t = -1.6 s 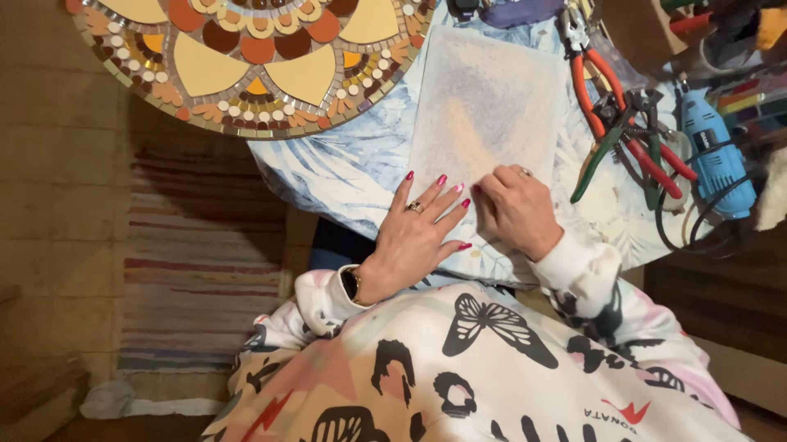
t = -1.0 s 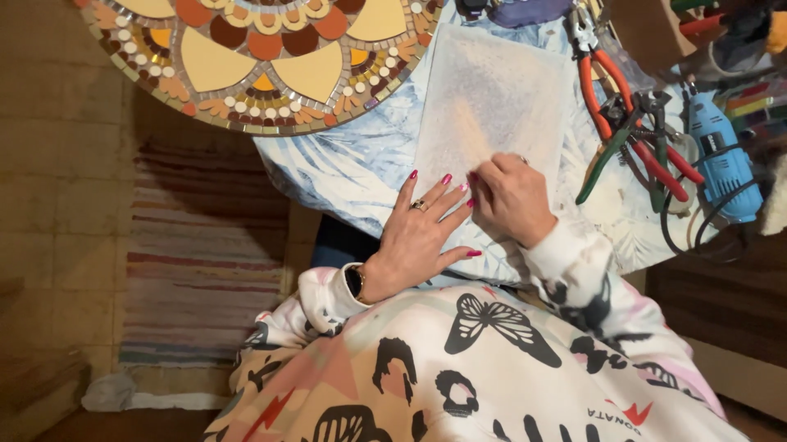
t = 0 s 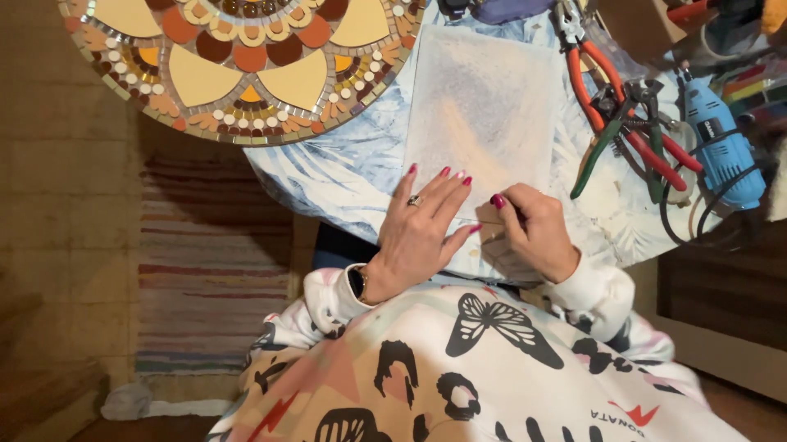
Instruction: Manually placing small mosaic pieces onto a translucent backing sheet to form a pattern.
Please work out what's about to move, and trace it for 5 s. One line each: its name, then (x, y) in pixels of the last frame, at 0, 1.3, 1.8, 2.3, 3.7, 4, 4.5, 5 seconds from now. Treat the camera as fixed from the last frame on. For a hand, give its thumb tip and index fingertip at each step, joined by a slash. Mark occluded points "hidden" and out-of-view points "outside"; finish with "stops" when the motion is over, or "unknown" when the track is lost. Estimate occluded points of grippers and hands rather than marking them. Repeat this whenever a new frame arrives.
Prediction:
small brown mosaic tile: hidden (484, 198) hidden hidden (482, 164) (476, 175) (469, 175) (464, 176)
left hand: (471, 227)/(466, 182) (474, 213)/(481, 188) (474, 230)/(471, 190) (475, 246)/(473, 195) (481, 192)/(488, 155) (472, 192)/(485, 162) (455, 197)/(475, 162) (459, 190)/(467, 165)
right hand: (500, 202)/(500, 202) (490, 197)/(480, 211) (485, 184)/(494, 184) (494, 188)/(500, 183) (488, 167)/(467, 165) (482, 177)/(462, 177) (461, 182)/(449, 183) (476, 176)/(453, 176)

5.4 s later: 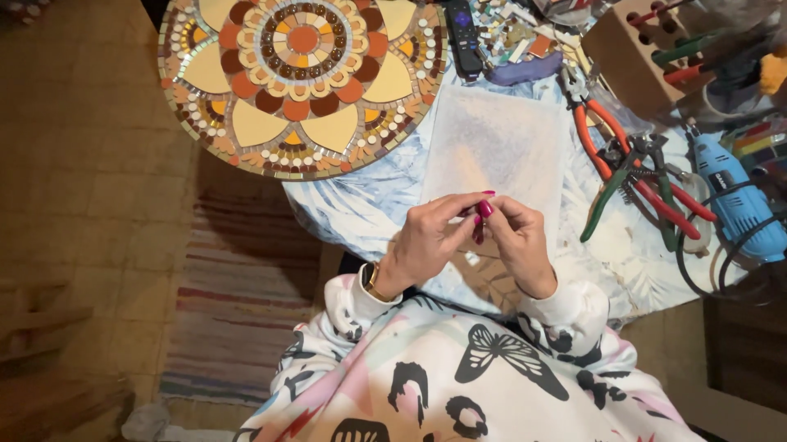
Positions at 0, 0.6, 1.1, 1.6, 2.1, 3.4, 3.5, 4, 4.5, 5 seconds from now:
small brown mosaic tile: (477, 207) (479, 206) (474, 207) (479, 208) (469, 213) (436, 167) (437, 167) (439, 164) (411, 149) (409, 151)
left hand: (475, 220)/(486, 192) (472, 216)/(482, 190) (470, 219)/(480, 195) (468, 222)/(477, 192) (465, 220)/(474, 197) (432, 179)/(439, 154) (434, 180)/(441, 156) (438, 189)/(441, 158) (426, 205)/(433, 180) (432, 207)/(441, 189)
right hand: (487, 208)/(473, 211) (491, 210)/(472, 208) (484, 219)/(472, 217) (483, 222)/(473, 212) (482, 219)/(475, 221) (448, 169)/(441, 147) (450, 171)/(445, 150) (447, 168)/(443, 153) (426, 151)/(422, 137) (417, 157)/(413, 144)

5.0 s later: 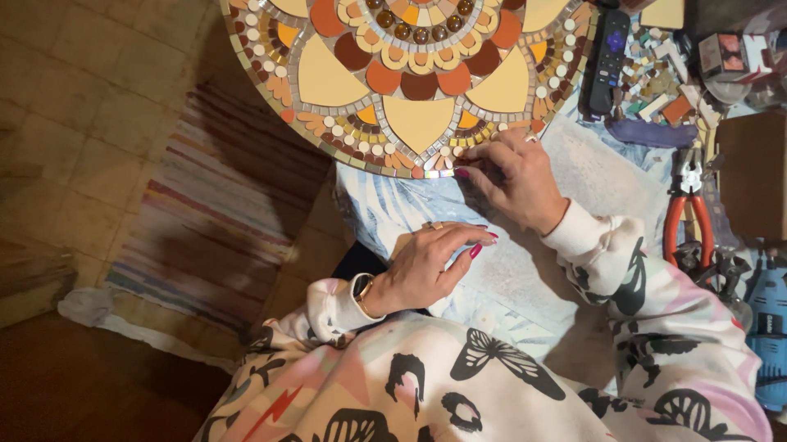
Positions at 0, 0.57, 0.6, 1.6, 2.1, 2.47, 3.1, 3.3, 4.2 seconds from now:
small brown mosaic tile: (461, 162) (465, 162) (465, 162) (470, 162) (473, 163) (471, 161) (469, 160) (481, 175) (539, 246)
left hand: (469, 253)/(488, 238) (473, 256)/(490, 243) (473, 256)/(491, 243) (472, 260)/(493, 246) (475, 261)/(493, 247) (476, 262)/(493, 249) (475, 260)/(491, 248) (470, 250)/(489, 238) (528, 269)/(545, 253)
right hand: (466, 173)/(469, 157) (474, 175)/(478, 159) (474, 175)/(479, 159) (482, 177)/(478, 158) (484, 177)/(484, 158) (479, 179)/(475, 156) (481, 174)/(483, 160) (520, 189)/(515, 172) (538, 249)/(546, 235)

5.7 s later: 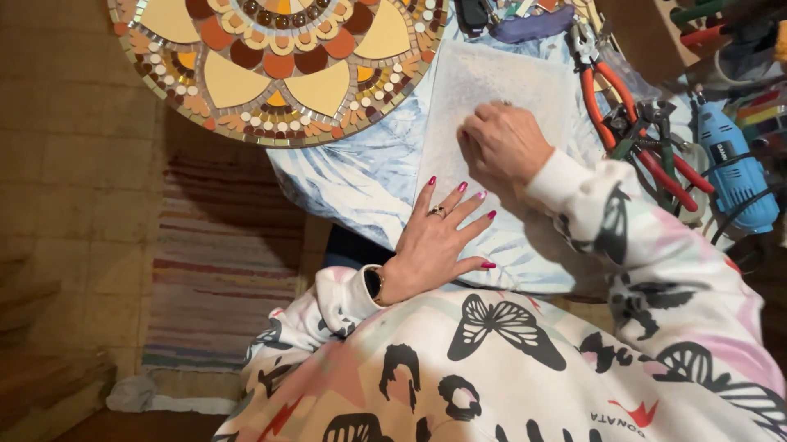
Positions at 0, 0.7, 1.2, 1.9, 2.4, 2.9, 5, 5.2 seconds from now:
left hand: (486, 264)/(487, 216) (487, 265)/(487, 217) (485, 268)/(486, 217) (485, 270)/(488, 219) (486, 273)/(486, 220) (484, 277)/(485, 219) (618, 437)/(641, 432) (537, 297)/(551, 275)
right hand: (464, 134)/(477, 137) (461, 131)/(476, 138) (462, 137)/(475, 141) (462, 150)/(468, 147) (502, 194)/(508, 195) (505, 202)/(509, 200) unknown

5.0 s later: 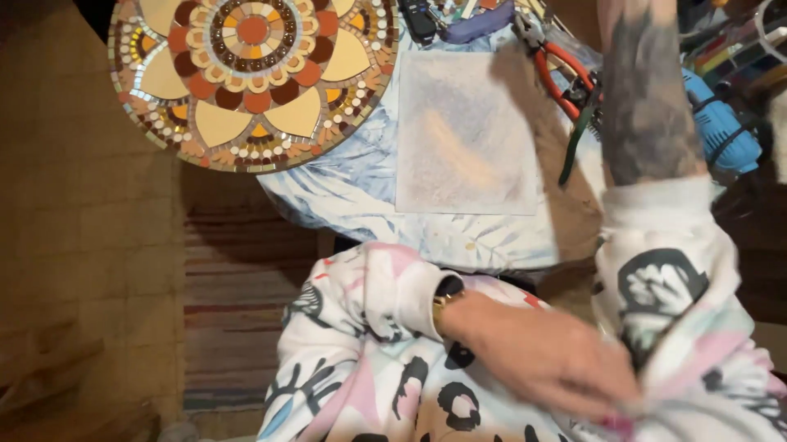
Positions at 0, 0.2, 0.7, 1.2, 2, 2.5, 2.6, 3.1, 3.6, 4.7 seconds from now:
left hand: (591, 417)/(617, 411) (513, 293)/(524, 270) (459, 273)/(463, 226) (460, 279)/(460, 225) (452, 213)/(449, 170) (456, 201)/(468, 172) (458, 203)/(467, 174) (456, 201)/(465, 190) (451, 196)/(461, 195) (455, 246)/(451, 206)

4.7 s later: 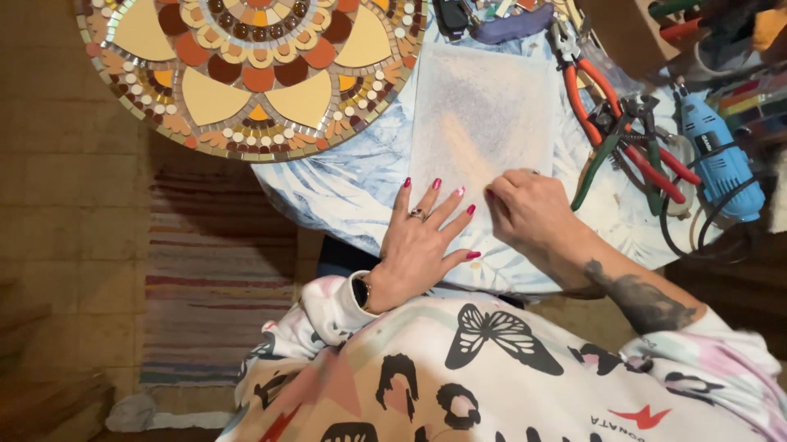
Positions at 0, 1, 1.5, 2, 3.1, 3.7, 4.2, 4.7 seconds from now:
left hand: (469, 256)/(469, 213) (474, 276)/(468, 219) (474, 278)/(472, 220) (474, 279)/(471, 217) (473, 276)/(469, 217) (483, 222)/(504, 191) (484, 225)/(492, 202) (489, 224)/(494, 200)
right hand: (487, 197)/(493, 197) (454, 161)/(462, 162) (448, 150)/(456, 150) (472, 177)/(477, 176) (510, 223)/(513, 220) (504, 203)/(500, 210) stops

